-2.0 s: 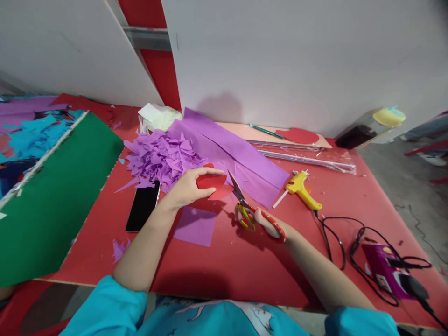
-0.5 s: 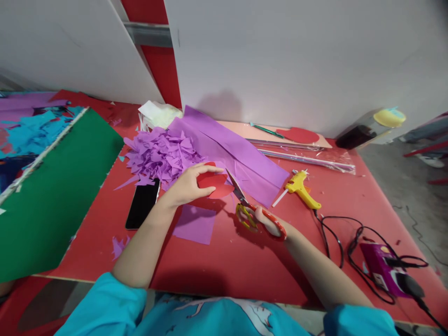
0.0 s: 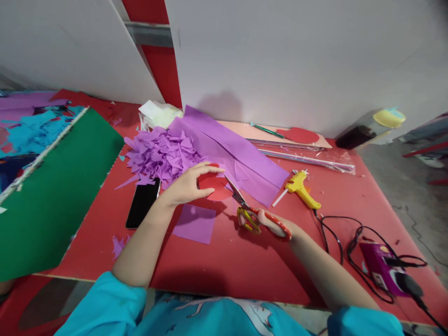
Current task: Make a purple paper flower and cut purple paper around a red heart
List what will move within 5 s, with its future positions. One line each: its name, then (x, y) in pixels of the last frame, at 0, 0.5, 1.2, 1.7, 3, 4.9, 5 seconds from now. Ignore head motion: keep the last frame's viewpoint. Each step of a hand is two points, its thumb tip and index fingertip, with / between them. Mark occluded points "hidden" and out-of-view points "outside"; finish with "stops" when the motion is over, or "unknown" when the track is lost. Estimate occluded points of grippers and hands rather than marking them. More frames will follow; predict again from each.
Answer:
scissors with red and yellow handles: (244, 205) (244, 208) (243, 209) (244, 209) (242, 210) (252, 206) (257, 199)
left hand: (212, 189)/(223, 172) (211, 192)/(224, 175) (210, 192)/(224, 175) (210, 191)/(225, 174) (208, 194)/(225, 176) (209, 186)/(217, 163) (210, 189)/(220, 166)
right hand: (260, 212)/(246, 228) (258, 215)/(243, 228) (258, 212)/(253, 232) (258, 213)/(256, 230) (259, 216)/(242, 232) (266, 214)/(257, 229) (262, 207)/(254, 218)

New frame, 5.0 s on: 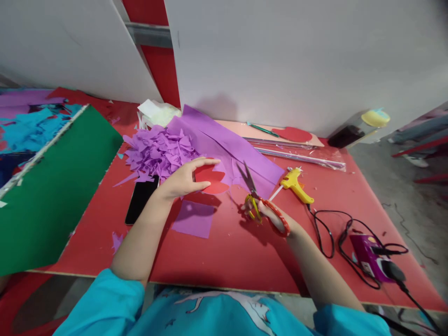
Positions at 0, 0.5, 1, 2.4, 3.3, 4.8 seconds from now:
scissors with red and yellow handles: (253, 194) (261, 197) (252, 204) (255, 204) (256, 203) (255, 219)
red tulip-shaped template with purple paper backing: (211, 180) (231, 210) (229, 221) (225, 215) (226, 220) (209, 205)
left hand: (209, 184)/(218, 162) (226, 212)/(243, 197) (228, 213)/(228, 203) (225, 210)/(218, 200) (223, 212)/(230, 211) (205, 197)/(210, 191)
right hand: (258, 201)/(251, 212) (238, 207)/(248, 203) (239, 216)/(247, 214) (238, 213)/(247, 212) (238, 214)/(247, 212) (257, 233)/(257, 233)

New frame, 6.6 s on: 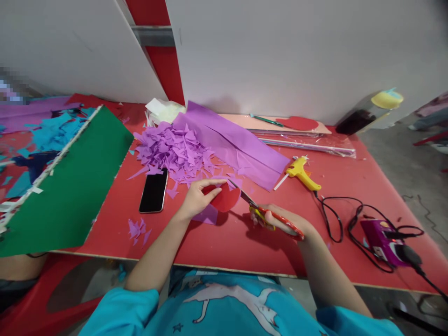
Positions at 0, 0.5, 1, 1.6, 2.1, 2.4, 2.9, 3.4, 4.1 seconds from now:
scissors with red and yellow handles: (254, 205) (253, 204) (251, 197) (252, 194) (274, 183) (273, 188) (279, 188) stops
red tulip-shaped template with purple paper backing: (225, 197) (233, 194) (234, 188) (243, 181) (246, 192) (241, 196) stops
left hand: (221, 189)/(225, 182) (227, 186)/(231, 176) (227, 178)/(234, 170) (231, 177)/(243, 187) (235, 189)/(246, 194) (237, 190)/(232, 174) (241, 196)/(239, 196) (237, 195)/(236, 196) (236, 196)/(236, 181)
right hand: (265, 215)/(258, 226) (270, 210)/(250, 223) (269, 204)/(240, 218) (266, 203)/(239, 209) (251, 190)/(258, 189) (249, 194)/(258, 193) (253, 192)/(260, 192) (252, 194)/(260, 193) (254, 192)/(263, 189)

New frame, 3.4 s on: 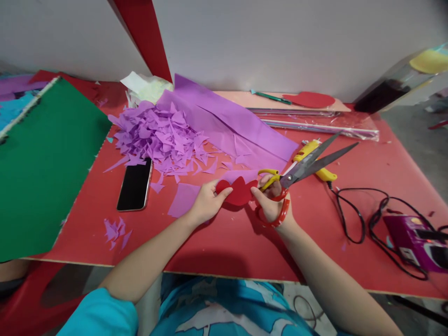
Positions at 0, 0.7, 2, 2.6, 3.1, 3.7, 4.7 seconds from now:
scissors with red and yellow handles: (286, 181) (289, 181) (259, 185) (256, 178) stops
red tulip-shaped template with purple paper backing: (237, 191) (239, 193) (213, 167) (211, 150) (213, 161) (230, 169) (236, 171)
left hand: (233, 189)/(232, 190) (232, 190)/(232, 172) (207, 167)/(213, 157) (208, 150)/(215, 138) (204, 160)/(218, 151) (221, 167)/(233, 157) (228, 171)/(238, 158)
right hand: (252, 187)/(262, 186) (255, 185)/(266, 181) (257, 195)/(255, 198) (269, 183)/(263, 206) (260, 183)/(264, 204) (264, 183)/(249, 205) (259, 193)/(243, 199)

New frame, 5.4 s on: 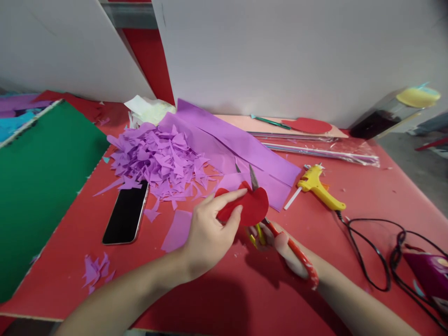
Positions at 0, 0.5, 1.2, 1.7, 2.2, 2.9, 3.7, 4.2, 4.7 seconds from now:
right hand: (282, 237)/(246, 236) (273, 237)/(240, 235) (276, 237)/(249, 240) (275, 237)/(240, 226) (278, 236)/(248, 241) (283, 229)/(238, 231) (279, 233)/(253, 247) unknown

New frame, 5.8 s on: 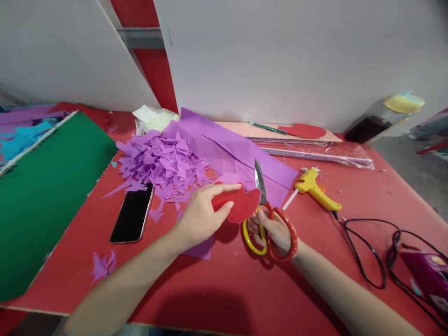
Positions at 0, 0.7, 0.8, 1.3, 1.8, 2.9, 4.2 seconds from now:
scissors with red and yellow handles: (263, 200) (269, 202) (269, 203) (277, 207) (284, 209) (290, 207) (260, 216)
red tulip-shaped template with purple paper backing: (239, 202) (238, 230) (239, 231) (241, 220) (242, 218) (245, 218) (240, 210)
left hand: (230, 201)/(240, 186) (231, 225)/(249, 219) (233, 227)/(254, 218) (239, 212)/(241, 208) (240, 206)/(242, 210) (244, 210)/(251, 207) (234, 201)/(241, 194)
right hand: (257, 209)/(258, 227) (247, 226)/(252, 220) (245, 226)/(250, 220) (249, 217)/(252, 213) (252, 215)/(259, 217) (259, 209)/(263, 216) (259, 238)/(242, 222)

